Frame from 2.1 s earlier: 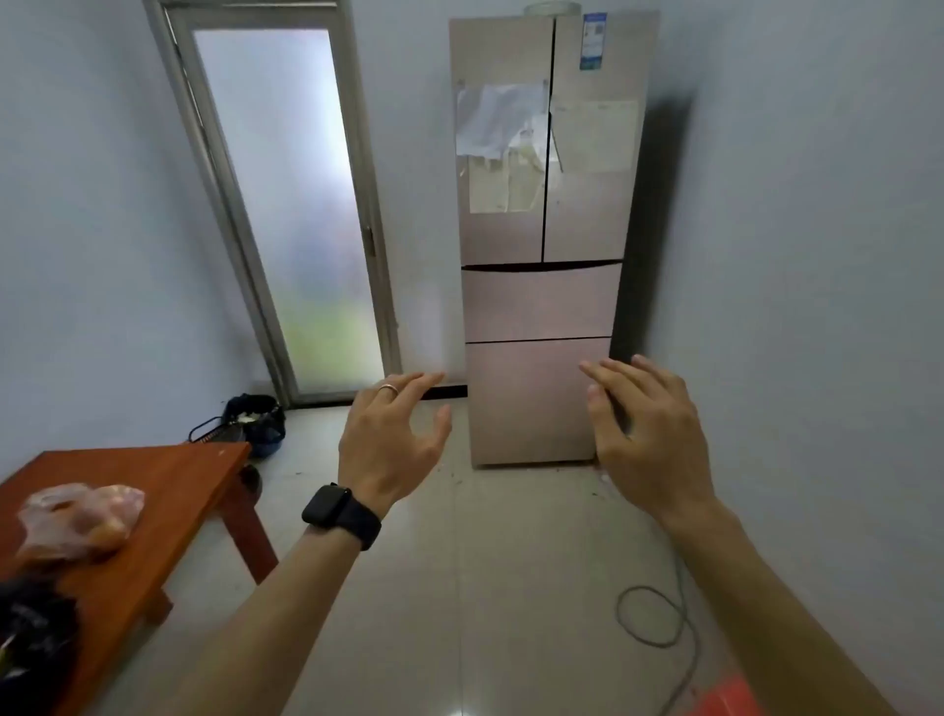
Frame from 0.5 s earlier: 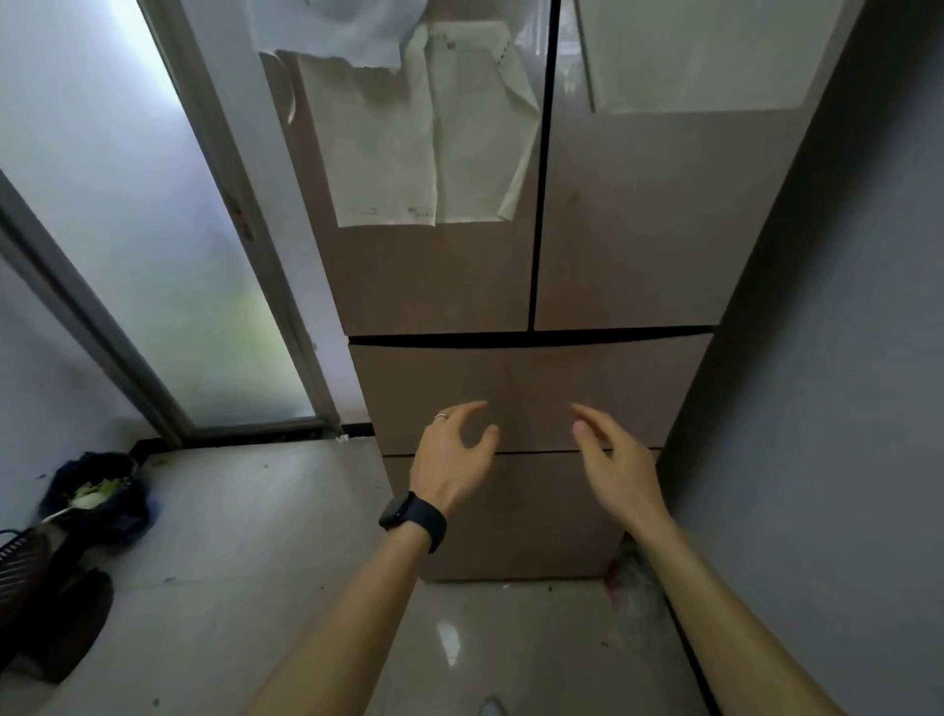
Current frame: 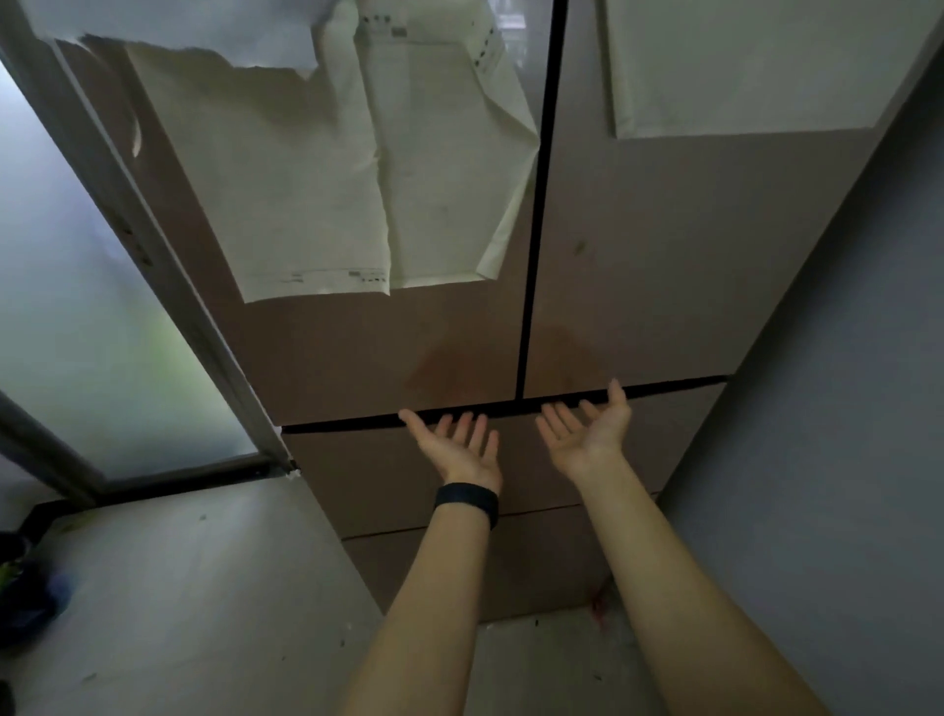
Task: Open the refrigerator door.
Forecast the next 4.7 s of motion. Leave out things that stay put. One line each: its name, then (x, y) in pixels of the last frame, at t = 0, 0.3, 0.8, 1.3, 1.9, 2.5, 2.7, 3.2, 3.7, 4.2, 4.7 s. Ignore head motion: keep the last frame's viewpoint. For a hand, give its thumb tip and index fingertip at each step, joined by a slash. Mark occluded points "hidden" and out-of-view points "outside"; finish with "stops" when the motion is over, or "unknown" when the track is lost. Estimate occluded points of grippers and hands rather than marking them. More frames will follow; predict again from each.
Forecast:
left upper refrigerator door: (361, 192) (361, 192) (365, 214) (343, 206) (324, 236) (343, 163) stops
right upper refrigerator door: (693, 185) (693, 185) (701, 198) (737, 193) (906, 284) outside outside outside outside outside outside
left hand: (413, 403)/(453, 412) (412, 401)/(454, 408) (418, 365)/(442, 389) (411, 398)/(446, 420) (449, 522)/(431, 508) (735, 464)/(684, 385) (771, 413)/(745, 336) (854, 437)/(831, 367) outside outside outside
right hand: (601, 376)/(574, 398) (608, 336)/(569, 360) (603, 338)/(567, 376) (660, 383)/(603, 413) (816, 485)/(767, 494) (781, 568)/(933, 505) (735, 487)/(917, 434) (825, 490)/outside outside outside outside

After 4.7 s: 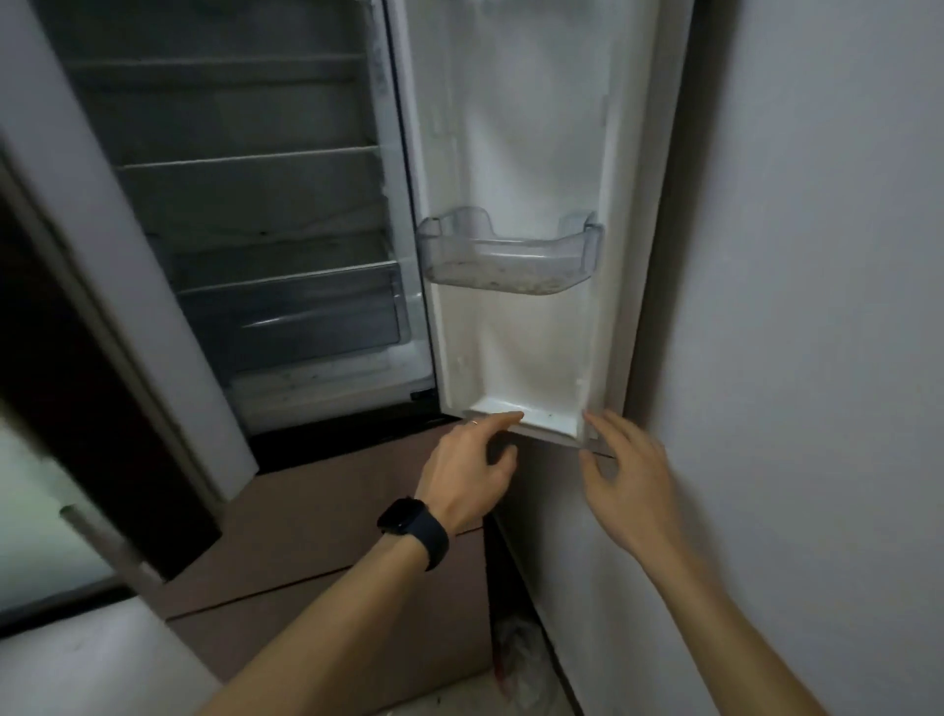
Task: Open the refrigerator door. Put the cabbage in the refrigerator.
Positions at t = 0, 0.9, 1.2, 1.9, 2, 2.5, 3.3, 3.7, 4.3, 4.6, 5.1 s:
left upper refrigerator door: (96, 369) outside outside outside outside outside outside hidden hidden hidden hidden
left hand: (510, 446)/(518, 405) (136, 459)/outside (83, 484)/outside outside outside outside unknown
right hand: (586, 452)/(587, 414) (175, 405)/(229, 370) (140, 449)/(192, 397) outside outside outside unknown

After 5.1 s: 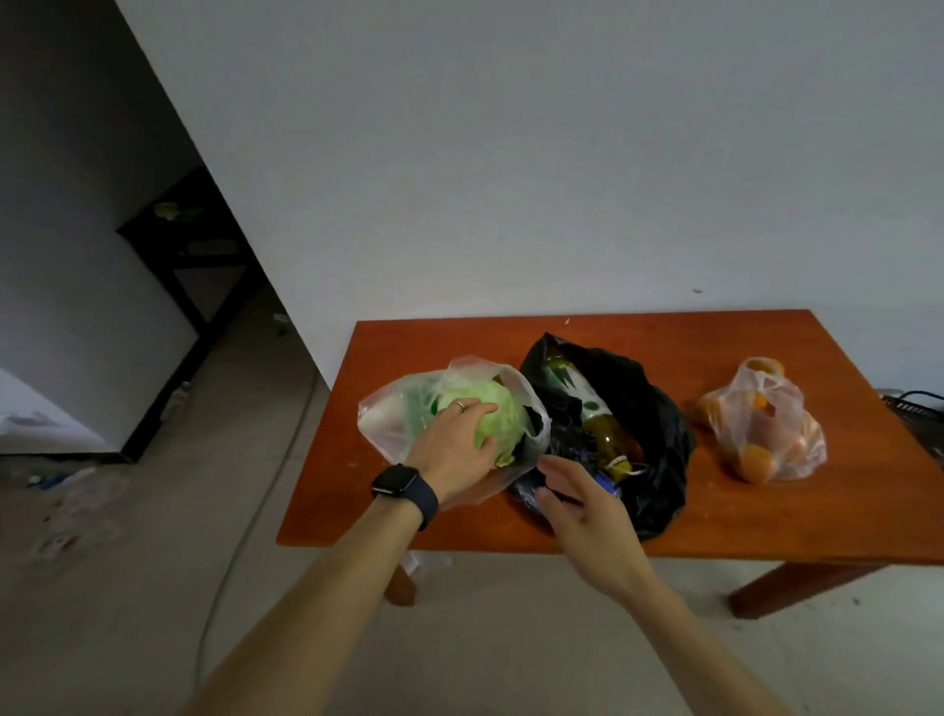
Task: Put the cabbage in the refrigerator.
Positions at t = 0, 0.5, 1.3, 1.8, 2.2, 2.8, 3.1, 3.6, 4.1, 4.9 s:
green cabbage: (487, 418) (487, 418) (487, 418) (471, 414) (468, 454) (472, 481) (463, 480) (550, 565) outside hidden
left hand: (493, 435)/(496, 404) (426, 403)/(457, 357) (452, 366)/(456, 378) (447, 377)/(475, 373) (483, 393)/(491, 394) (501, 465)/(501, 437) (490, 471)/(490, 443) (581, 521)/(580, 504) outside unknown
right hand: (539, 488)/(537, 455) (496, 375)/(504, 374) (511, 381)/(514, 385) (439, 389)/(486, 370) (443, 483)/(478, 445) (509, 499)/(525, 522) (509, 489)/(507, 508) (549, 593)/(635, 618) outside unknown

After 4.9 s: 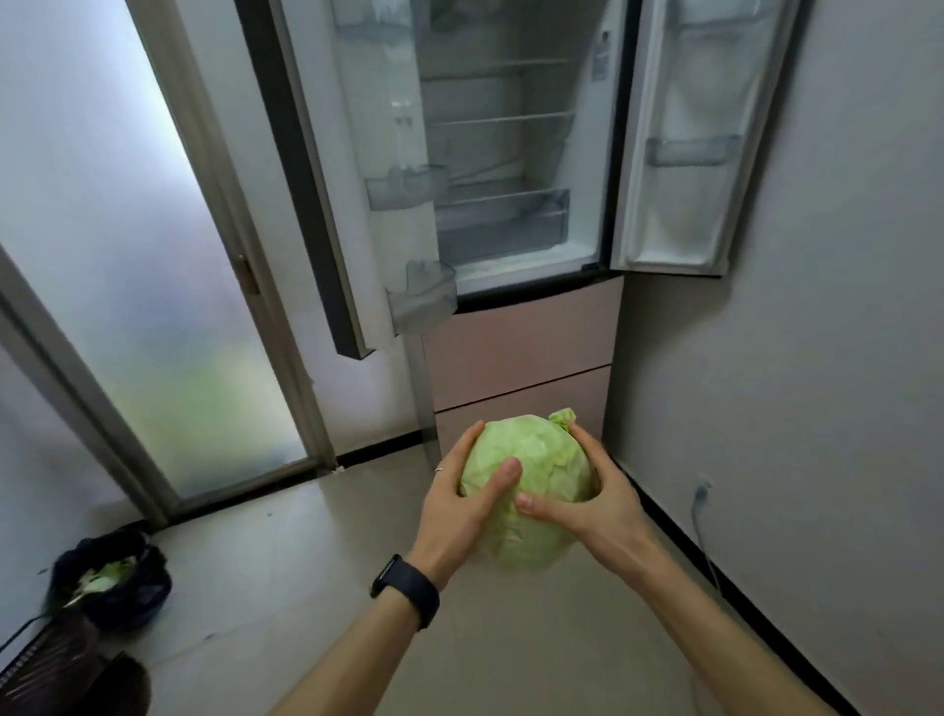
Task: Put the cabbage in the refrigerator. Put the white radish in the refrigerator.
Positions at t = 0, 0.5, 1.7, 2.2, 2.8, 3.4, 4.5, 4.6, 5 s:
green cabbage: (527, 484) (599, 245) (471, 154) (455, 155) (466, 145) (508, 146) hidden hidden hidden
left hand: (517, 467)/(487, 422) (590, 238)/(564, 216) (451, 145)/(438, 151) (430, 152)/(429, 159) (462, 164)/(447, 165) (510, 293)/(493, 285) unknown
right hand: (521, 506)/(558, 420) (595, 259)/(619, 214) (457, 155)/(467, 139) (436, 155)/(441, 151) (472, 171)/(469, 164) (540, 267)/(527, 262) unknown

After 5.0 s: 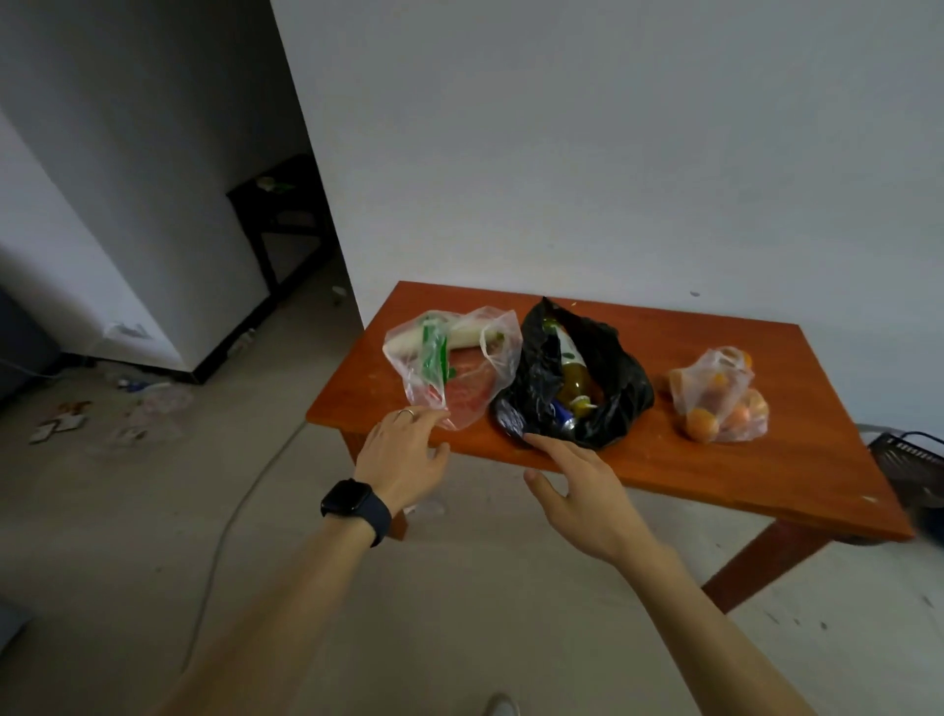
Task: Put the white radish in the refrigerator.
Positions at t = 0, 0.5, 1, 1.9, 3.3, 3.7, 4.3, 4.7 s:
white radish: (445, 335) (445, 335) (445, 335) (444, 328) (449, 337) (464, 333) (473, 345) (451, 313)
clear plastic bag with green print: (451, 363) (451, 363) (447, 355) (442, 339) (437, 350) (443, 362) (440, 349) (433, 348)
left hand: (445, 441)/(446, 407) (450, 383)/(459, 363) (427, 339)/(442, 327) (417, 313)/(440, 314) (414, 330)/(433, 326) (464, 310)/(471, 313) (472, 339)/(483, 325) (459, 306)/(471, 291)
right hand: (527, 469)/(528, 431) (487, 381)/(478, 372) (473, 325)/(483, 311) (477, 301)/(478, 311) (498, 317)/(499, 321) (509, 330)/(509, 331) (506, 326)/(509, 330) (490, 332)/(492, 330)

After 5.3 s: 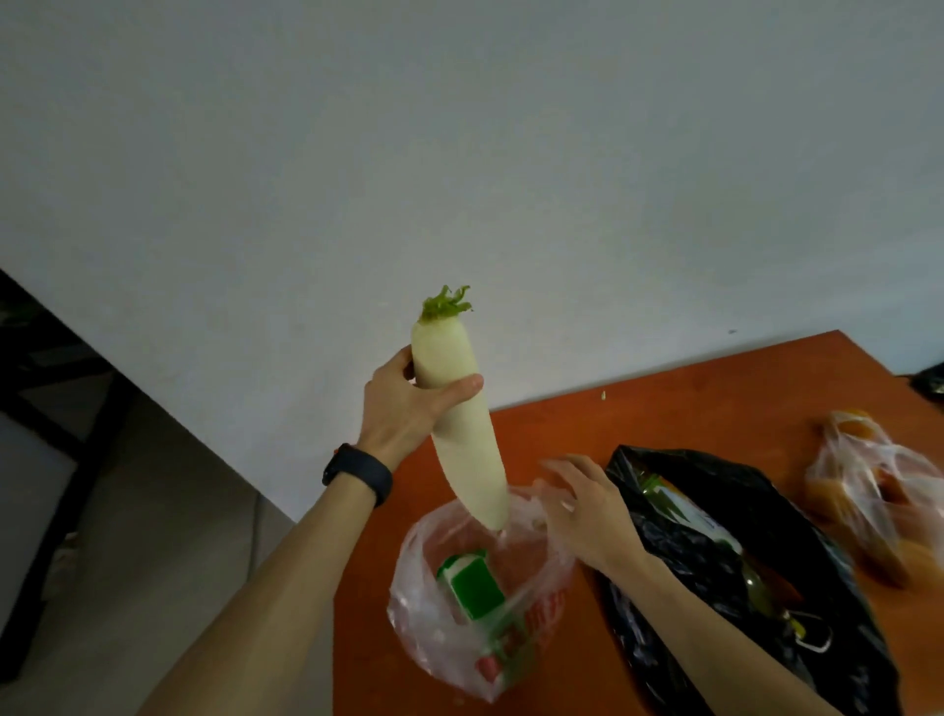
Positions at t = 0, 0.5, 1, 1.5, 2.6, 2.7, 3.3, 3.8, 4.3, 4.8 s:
white radish: (460, 418) (908, 410) hidden hidden hidden hidden hidden hidden hidden hidden
left hand: (478, 378)/(444, 348) outside/(864, 337) unknown
right hand: (539, 479)/(540, 459) (849, 538)/outside unknown

